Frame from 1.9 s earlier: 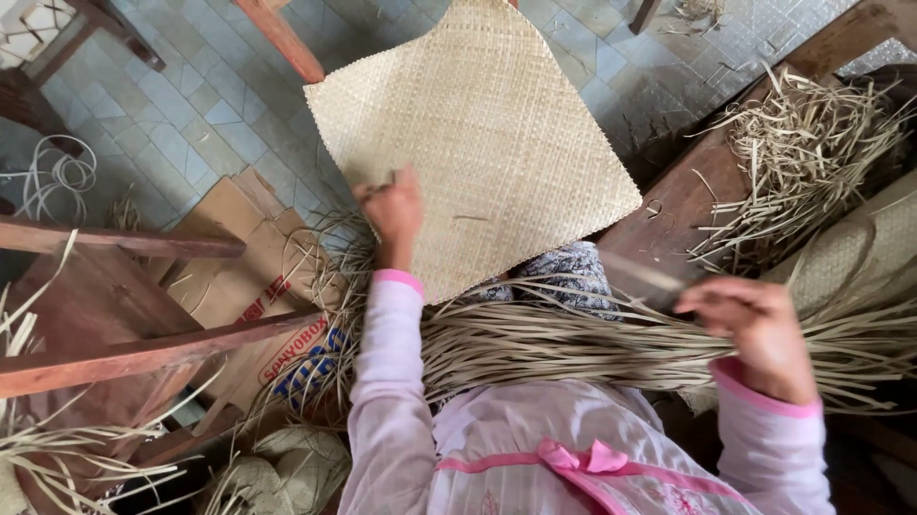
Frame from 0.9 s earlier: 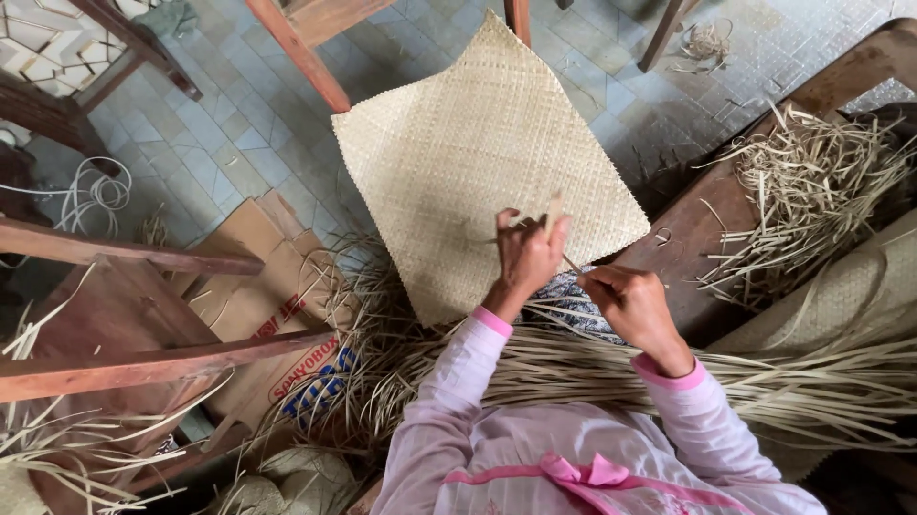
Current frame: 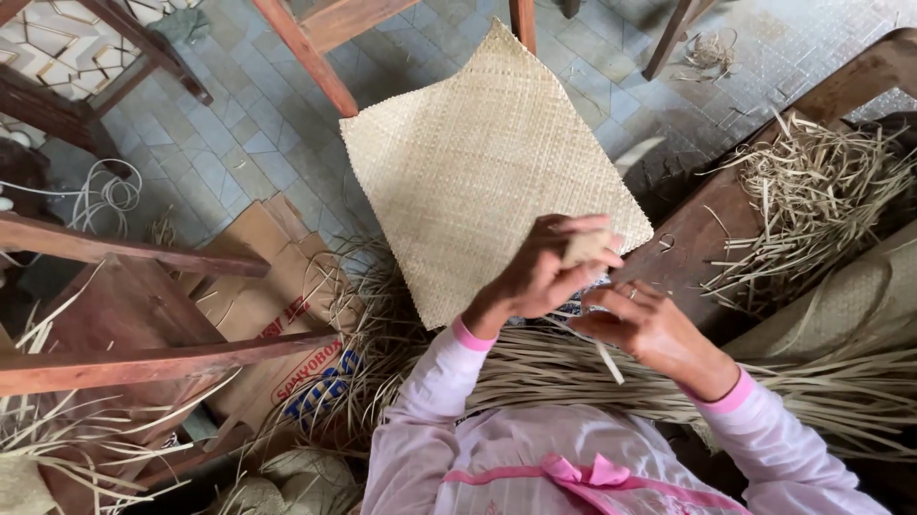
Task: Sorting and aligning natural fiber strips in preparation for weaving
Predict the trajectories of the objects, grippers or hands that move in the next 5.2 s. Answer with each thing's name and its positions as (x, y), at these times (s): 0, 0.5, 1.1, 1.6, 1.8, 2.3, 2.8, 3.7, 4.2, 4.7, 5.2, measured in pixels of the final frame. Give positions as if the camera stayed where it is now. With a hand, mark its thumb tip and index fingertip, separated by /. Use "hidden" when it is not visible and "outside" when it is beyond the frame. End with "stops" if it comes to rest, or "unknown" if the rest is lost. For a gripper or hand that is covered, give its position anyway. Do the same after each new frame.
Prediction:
flat wooden scraper: (587, 248) (565, 239) (583, 249) (549, 224) (517, 201) (509, 205) (531, 208) (556, 245) (549, 237) (553, 239) (512, 194)
long pale fiber strip: (595, 336) (471, 219) (500, 235) (538, 243) (545, 255) (583, 264) (546, 268) (512, 244) (512, 245) (511, 245) (526, 262)
left hand: (597, 259)/(589, 270) (570, 245)/(551, 246) (590, 260)/(573, 269) (566, 233)/(553, 247) (534, 203)/(523, 222) (516, 214)/(507, 231) (542, 216)/(529, 232) (567, 246)/(555, 250) (556, 245)/(544, 254) (557, 246)/(544, 255) (525, 206)/(515, 217)
right hand: (589, 316)/(579, 322) (598, 298)/(584, 281) (583, 303)/(581, 290) (572, 291)/(571, 289) (592, 291)/(590, 290) (635, 279)/(661, 247) (564, 287)/(555, 292) (563, 285)/(563, 280) (557, 281)/(562, 288) (554, 280)/(560, 290) (551, 288)/(552, 296)

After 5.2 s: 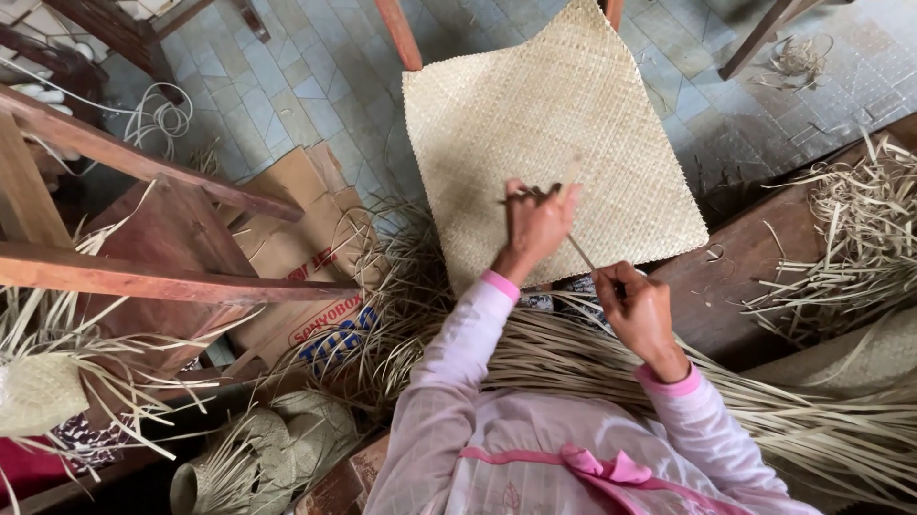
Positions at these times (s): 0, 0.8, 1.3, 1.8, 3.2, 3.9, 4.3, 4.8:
flat wooden scraper: (575, 175) (649, 230) (542, 145) (635, 278) (649, 220) (541, 229) (455, 143) (635, 222)
long pale fiber strip: (576, 248) (592, 219) (582, 234) (582, 209) (713, 201) (694, 259) (434, 145) (620, 249)
left hand: (587, 189)/(571, 200) (661, 237)/(642, 239) (562, 154)/(543, 170) (661, 269)/(654, 252) (662, 236)/(678, 215) (535, 241)/(540, 239) (445, 160)/(445, 134) (657, 237)/(622, 257)
right hand: (598, 278)/(598, 286) (624, 270)/(627, 280) (625, 286)/(624, 293) (653, 258)/(643, 264) (693, 229)/(701, 225) (822, 273)/(802, 283) (647, 278)/(631, 266) (639, 273)/(636, 267)

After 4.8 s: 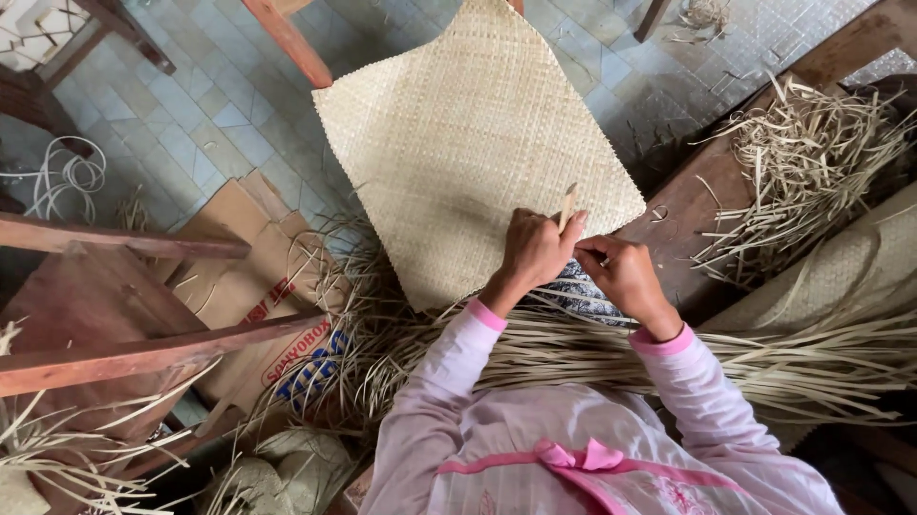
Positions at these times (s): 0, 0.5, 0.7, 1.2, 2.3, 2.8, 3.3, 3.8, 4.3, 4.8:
flat wooden scraper: (567, 207) (546, 189) (489, 175) (534, 184) (409, 157) (586, 280) (583, 217) (442, 162) (516, 214) (405, 128)
long pale fiber strip: (559, 236) (554, 248) (546, 243) (544, 245) (535, 242) (518, 212) (538, 225) (532, 251) (619, 210) (484, 177)
left hand: (590, 220)/(563, 243) (558, 200)/(545, 221) (502, 180)/(491, 202) (539, 195)/(526, 215) (416, 158)/(410, 146) (603, 259)/(608, 256) (595, 220)/(577, 234) (455, 167)/(450, 181) (531, 204)/(536, 194) (437, 136)/(441, 140)
right hand: (581, 256)/(578, 251) (574, 267)/(571, 265) (611, 283)/(606, 279) (570, 248)/(571, 226) (655, 303)/(643, 303) (605, 254)/(605, 268) (574, 265)/(581, 274) (627, 307)/(626, 316) (629, 243)/(622, 243) (593, 255)/(589, 263)

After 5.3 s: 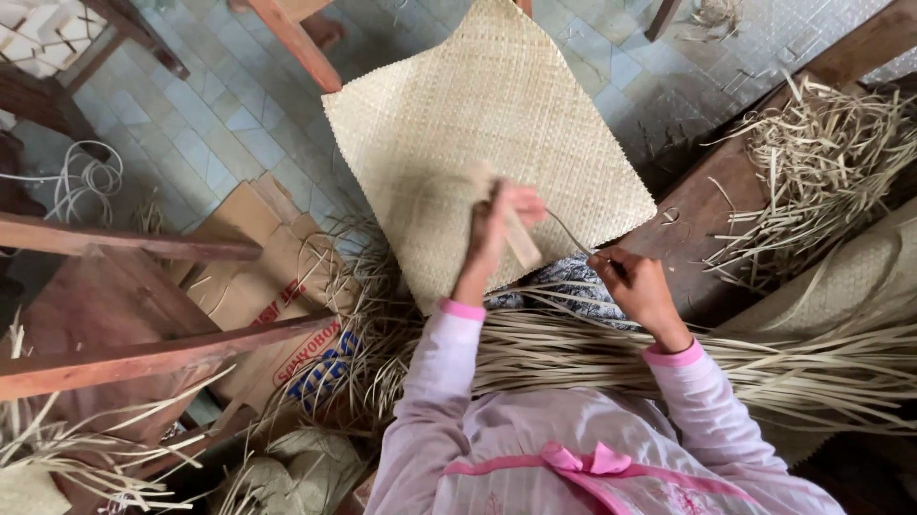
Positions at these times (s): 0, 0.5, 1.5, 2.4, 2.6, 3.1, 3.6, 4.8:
flat wooden scraper: (513, 229) (574, 211) (595, 237) (613, 247) (612, 231) (463, 155) (634, 241) (597, 250)
long pale fiber strip: (556, 222) (505, 223) (533, 161) (563, 192) (525, 216) (535, 229) (712, 194) (718, 214)
left hand: (508, 178)/(534, 191) (589, 217)/(567, 239) (596, 242)/(607, 228) (632, 246)/(619, 238) (630, 237)/(609, 243) (475, 145)/(467, 156) (632, 255)/(635, 254) (589, 255)/(587, 242)
right hand: (598, 263)/(593, 262) (587, 275)/(585, 277) (680, 247)/(663, 232) (614, 251)/(617, 262) (598, 265)/(606, 283) (635, 293)/(630, 298) (736, 187)/(732, 175) (818, 185)/(816, 170)

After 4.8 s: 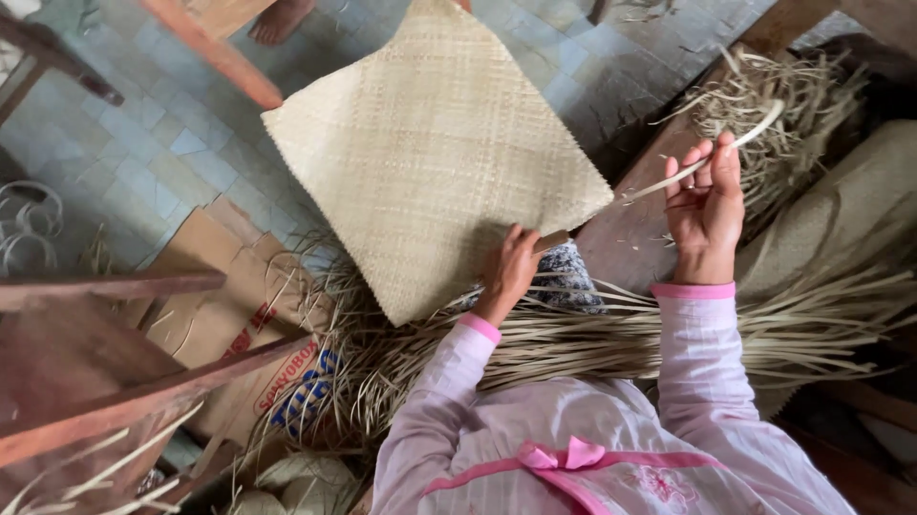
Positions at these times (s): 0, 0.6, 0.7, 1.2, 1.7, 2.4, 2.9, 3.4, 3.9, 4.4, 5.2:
flat wooden scraper: (547, 242) (432, 289) (415, 295) (374, 379) (331, 422) (335, 359) (366, 288) (365, 309) (372, 250) (427, 277) (382, 341)
long pale fiber strip: (652, 187) (638, 208) (628, 214) (600, 267) (535, 309) (565, 221) (455, 170) (428, 161) (428, 161) (466, 207) (503, 217)
left hand: (541, 248)/(536, 236) (435, 297)/(429, 293) (423, 307)/(418, 303) (396, 387)/(415, 379) (377, 434)/(388, 431) (377, 342)/(381, 332) (381, 283)/(375, 279) (375, 310)/(380, 296) (387, 257)/(378, 272) (445, 284)/(447, 282) (391, 354)/(397, 348)
right hand: (731, 148)/(727, 133) (746, 160)/(745, 154) (748, 164)/(751, 157) (751, 179)/(745, 176) (701, 198)/(698, 196) (707, 109)/(710, 112) (613, 215)/(607, 197) (679, 266)/(677, 251) (577, 276)/(571, 263) (450, 270)/(445, 274) (596, 101)/(590, 104)

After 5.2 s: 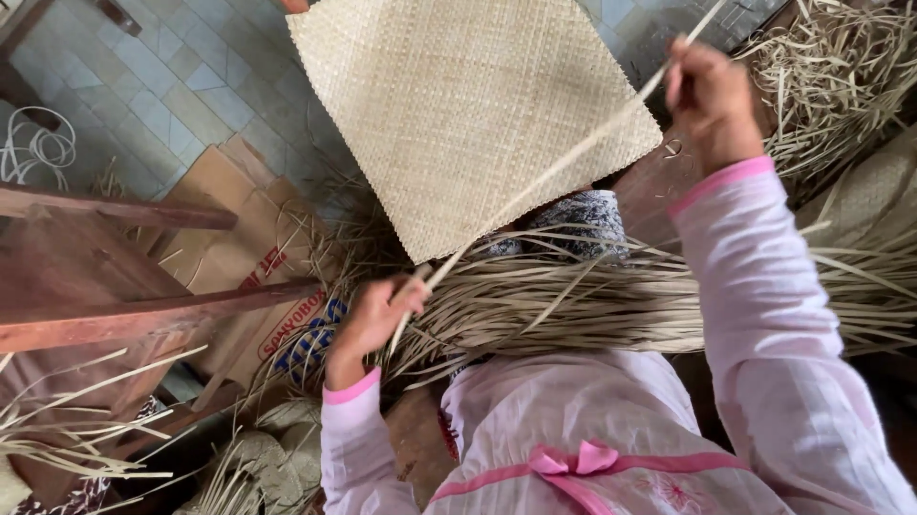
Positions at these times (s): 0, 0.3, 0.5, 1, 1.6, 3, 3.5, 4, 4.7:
flat wooden scraper: (411, 283) (400, 230) (403, 229) (390, 218) (645, 209) (564, 145) stops
long pale fiber strip: (552, 172) (481, 142) (505, 136) (515, 128) stops
long pale fiber strip: hidden hidden hidden hidden hidden (700, 248) (776, 225) (644, 283) (717, 201)
left hand: (419, 297)/(425, 293) (411, 234)/(410, 231) (412, 238)/(407, 237) (400, 223)/(395, 222) (683, 216)/(684, 230) (655, 261)/(657, 256) (647, 257)/(651, 268) (354, 216)/(363, 195) (594, 285)/(598, 278)
right hand: (681, 47)/(674, 50) (666, 101)/(675, 64) (786, 137)/(781, 128) (847, 168)/(866, 160) (729, 165)/(677, 149) (684, 265)/(689, 253) (859, 195)/(835, 193) (872, 171)/(864, 168) (779, 90)/(746, 78)

